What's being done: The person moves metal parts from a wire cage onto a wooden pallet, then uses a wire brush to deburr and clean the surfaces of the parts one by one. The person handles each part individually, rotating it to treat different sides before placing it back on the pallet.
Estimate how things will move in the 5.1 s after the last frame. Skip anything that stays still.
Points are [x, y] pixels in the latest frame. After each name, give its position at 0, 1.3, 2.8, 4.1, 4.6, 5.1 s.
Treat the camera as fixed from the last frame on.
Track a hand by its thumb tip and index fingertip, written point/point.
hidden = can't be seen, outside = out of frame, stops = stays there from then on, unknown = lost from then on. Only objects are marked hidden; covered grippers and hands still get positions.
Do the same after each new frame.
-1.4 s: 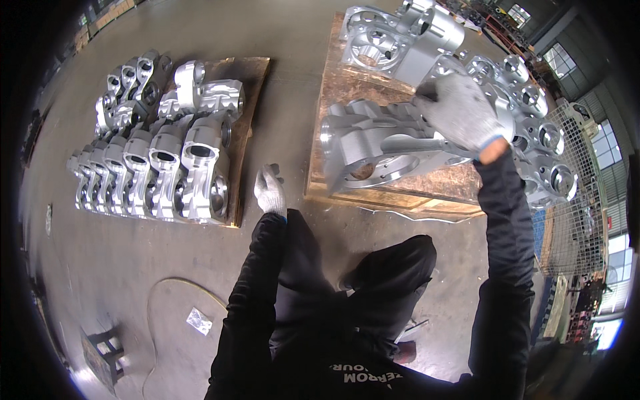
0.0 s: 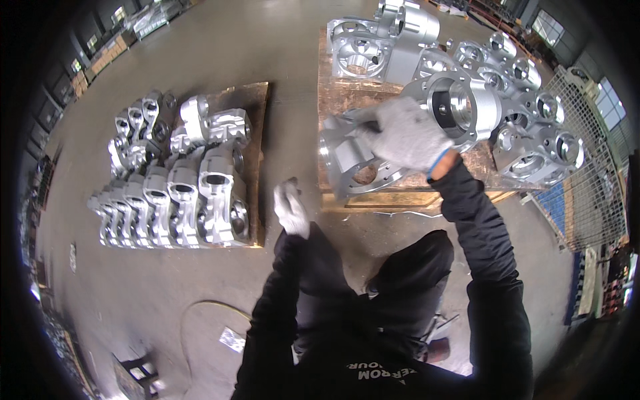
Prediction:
large machined aluminum housing: [425, 135] [402, 116] [366, 186] stops
metal hand file with green-black handle: [352, 131] [492, 207] [440, 255] [445, 254] [448, 258] [445, 260]
left hand: [290, 186]/[292, 182] [401, 33]/[381, 32] [264, 235]/[226, 218] [272, 239]/[242, 215] stops
right hand: [366, 126]/[367, 117] [497, 242]/[492, 226] [445, 283]/[443, 265] [460, 288]/[462, 267] [465, 289]/[466, 272] [457, 293]/[461, 271]

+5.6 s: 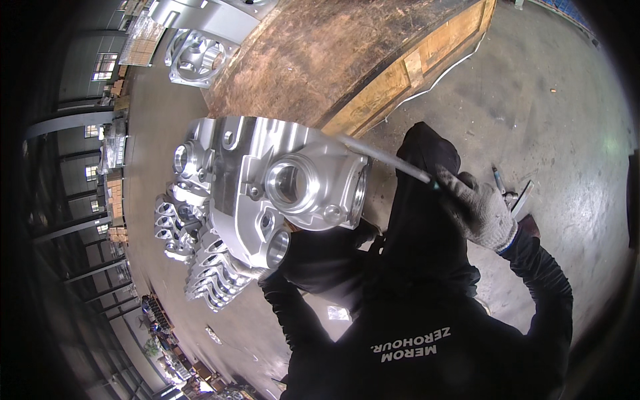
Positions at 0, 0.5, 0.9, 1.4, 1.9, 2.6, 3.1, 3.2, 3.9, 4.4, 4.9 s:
large machined aluminum housing: [260, 184] [261, 182] [261, 176] [263, 178] [265, 178] [272, 164] [277, 159] [269, 162] stops
metal hand file with green-black handle: [405, 167] [408, 178] [404, 194] [364, 168] [366, 191] [383, 221] [399, 191] [330, 119] [174, 133] [176, 136] [171, 152]
left hand: [262, 248]/[231, 251] [261, 245]/[231, 253] [265, 248]/[237, 238] [257, 247]/[237, 234] [251, 246]/[234, 239] [234, 243]/[241, 225] [245, 243]/[245, 235] [239, 242]/[244, 230] [251, 251]/[269, 244] [258, 247]/[275, 242] [258, 247]/[277, 239]
right hand: [449, 200]/[439, 166] [449, 210]/[436, 181] [420, 226]/[414, 197] [400, 212]/[393, 180] [405, 236]/[400, 204] [396, 254]/[392, 222] [420, 229]/[414, 193] [386, 166]/[372, 115] [159, 115]/[174, 106] [166, 122]/[176, 117] [158, 147]/[169, 133]

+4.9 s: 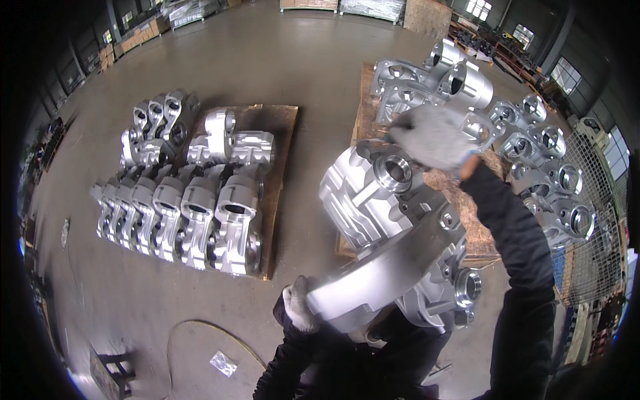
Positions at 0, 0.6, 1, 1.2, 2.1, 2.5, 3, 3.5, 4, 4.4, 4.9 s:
large machined aluminum housing: [395, 245] [418, 253] [436, 244] [433, 238] [438, 223] [456, 221] [456, 204] [462, 205] [456, 206] [457, 217] [466, 231]
metal hand file with green-black handle: [385, 143] [389, 116] [397, 132] [403, 129] [374, 138] [402, 128] [544, 239] [513, 286] [507, 276] [524, 236] [456, 318]
left hand: [301, 282]/[313, 288] [363, 249]/[375, 262] [434, 210]/[427, 229] [449, 197]/[436, 215] [480, 168]/[462, 189] [490, 151]/[472, 164] [476, 112]/[453, 101] [318, 112]/[320, 115] [348, 112]/[356, 114] [321, 168]/[336, 160] [372, 275]/[369, 257]
right hand: [400, 131]/[403, 134] [404, 108]/[408, 109] [404, 134]/[402, 126] [412, 134]/[407, 125] [402, 141]/[394, 131] [448, 127]/[434, 110] [548, 284]/[537, 262] [482, 289]/[491, 281] [481, 279]/[495, 273] [508, 242]/[509, 235] [454, 316]/[460, 305]

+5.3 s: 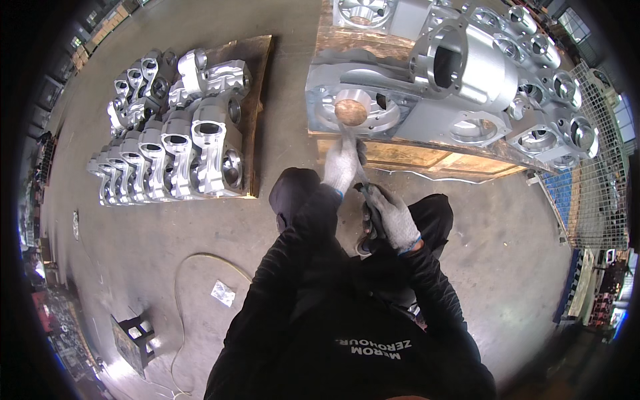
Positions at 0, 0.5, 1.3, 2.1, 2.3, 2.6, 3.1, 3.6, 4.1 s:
metal hand file with green-black handle: [358, 172] [357, 170] [381, 167] [387, 163] [385, 164] [383, 142] [396, 142] stops
left hand: [346, 128]/[361, 146] [345, 128]/[353, 149] [368, 129]/[380, 147] [380, 122]/[390, 143] [369, 124]/[384, 149] [365, 119]/[370, 138] [371, 122]/[377, 141] [372, 121]/[383, 142] [372, 122]/[383, 140]
right hand: [368, 211]/[362, 190] [365, 188]/[356, 185] [381, 217]/[377, 191] [385, 203]/[382, 184] [395, 193]/[393, 179] [405, 161]/[406, 149] [411, 153]/[412, 141] [414, 153]/[414, 142] [417, 156]/[414, 145]

